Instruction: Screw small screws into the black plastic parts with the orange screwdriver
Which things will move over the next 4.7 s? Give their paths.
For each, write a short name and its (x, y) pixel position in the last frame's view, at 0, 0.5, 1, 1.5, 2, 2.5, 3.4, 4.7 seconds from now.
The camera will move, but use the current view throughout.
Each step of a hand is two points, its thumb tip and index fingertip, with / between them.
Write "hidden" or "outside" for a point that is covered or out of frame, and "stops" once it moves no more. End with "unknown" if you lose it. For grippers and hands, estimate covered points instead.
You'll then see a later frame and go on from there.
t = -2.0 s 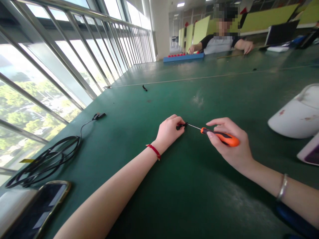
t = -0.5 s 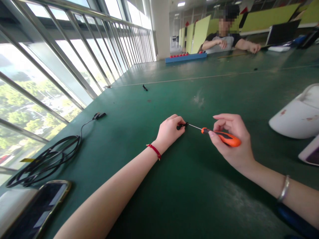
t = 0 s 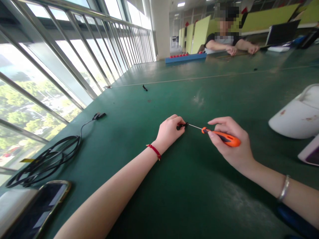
orange and black screwdriver: (219, 136) (219, 136) (218, 135) (218, 130) (219, 130) (219, 137) stops
right hand: (208, 134)/(210, 126) (206, 134)/(208, 131) (207, 135)/(208, 130) (210, 134)/(211, 124) (211, 132)/(214, 121) (209, 134)/(212, 120) stops

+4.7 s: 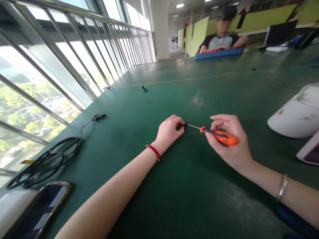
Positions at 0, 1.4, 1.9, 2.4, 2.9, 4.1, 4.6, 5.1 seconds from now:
orange and black screwdriver: (218, 135) (210, 131) (205, 131) stops
small black plastic part: (181, 125) (185, 125) (193, 132) (193, 132) (184, 128) (96, 125) stops
left hand: (182, 128)/(184, 127) (185, 125)/(186, 124) (195, 134)/(195, 133) (195, 135)/(193, 134) (185, 130)/(185, 130) (94, 124)/(90, 124) (97, 126)/(92, 124) (99, 125)/(93, 125)
right hand: (207, 134)/(210, 122) (203, 133)/(200, 130) (199, 136)/(197, 131) (199, 136)/(196, 133) (200, 135)/(196, 132) (200, 138)/(196, 134) stops

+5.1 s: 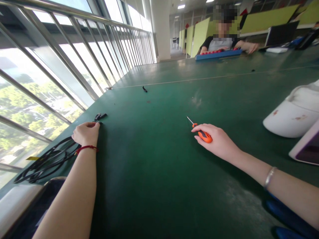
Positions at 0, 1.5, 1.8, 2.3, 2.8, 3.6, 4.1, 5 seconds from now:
orange and black screwdriver: (200, 132) (200, 132) (202, 130) (215, 138) (217, 140) (217, 141) (217, 140) (231, 138)
small black plastic part: (99, 123) (144, 107) (182, 126) (181, 130) stops
left hand: (100, 124)/(95, 124) (147, 109)/(147, 108) (184, 129)/(187, 128) (181, 132)/(186, 131) stops
right hand: (197, 138)/(193, 134) (196, 138)/(192, 134) (197, 134)/(193, 129) (205, 137)/(205, 136) (208, 138)/(209, 142) (207, 138)/(208, 141) (204, 136)/(207, 139) (213, 132)/(212, 132)

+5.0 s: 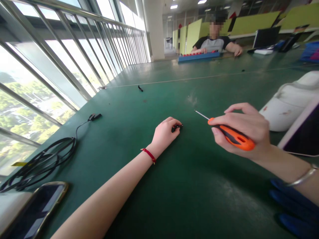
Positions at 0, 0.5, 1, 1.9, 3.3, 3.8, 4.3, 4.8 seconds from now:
orange and black screwdriver: (228, 133) (253, 140) (278, 147) (218, 131) (218, 132) (218, 124) (218, 125) (219, 129)

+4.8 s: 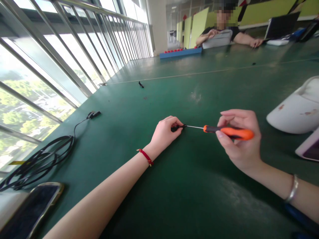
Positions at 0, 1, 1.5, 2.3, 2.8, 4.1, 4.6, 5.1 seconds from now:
orange and black screwdriver: (226, 131) (225, 137) (225, 137) (225, 128) (225, 127) (224, 139) (225, 137) (223, 131)
right hand: (216, 132)/(222, 117) (214, 132)/(218, 119) (212, 133)/(214, 125) (215, 133)/(219, 122) (215, 132)/(223, 118) (212, 135)/(212, 129) (213, 134)/(214, 128) (212, 134)/(216, 124)

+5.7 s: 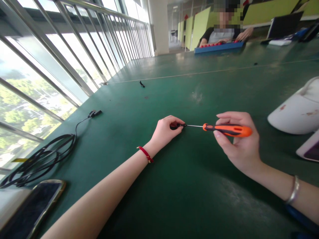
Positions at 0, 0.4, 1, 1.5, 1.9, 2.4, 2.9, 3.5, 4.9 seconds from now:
orange and black screwdriver: (224, 129) (224, 131) (226, 135) (226, 134) (224, 128) (224, 126) (223, 126) (225, 137) (224, 136)
right hand: (214, 133)/(218, 120) (213, 133)/(216, 125) (214, 131)/(219, 118) (214, 132)/(222, 115) (215, 132)/(221, 119) (215, 133)/(224, 115) (215, 133)/(221, 119) (213, 132)/(218, 121) (211, 134)/(212, 130)

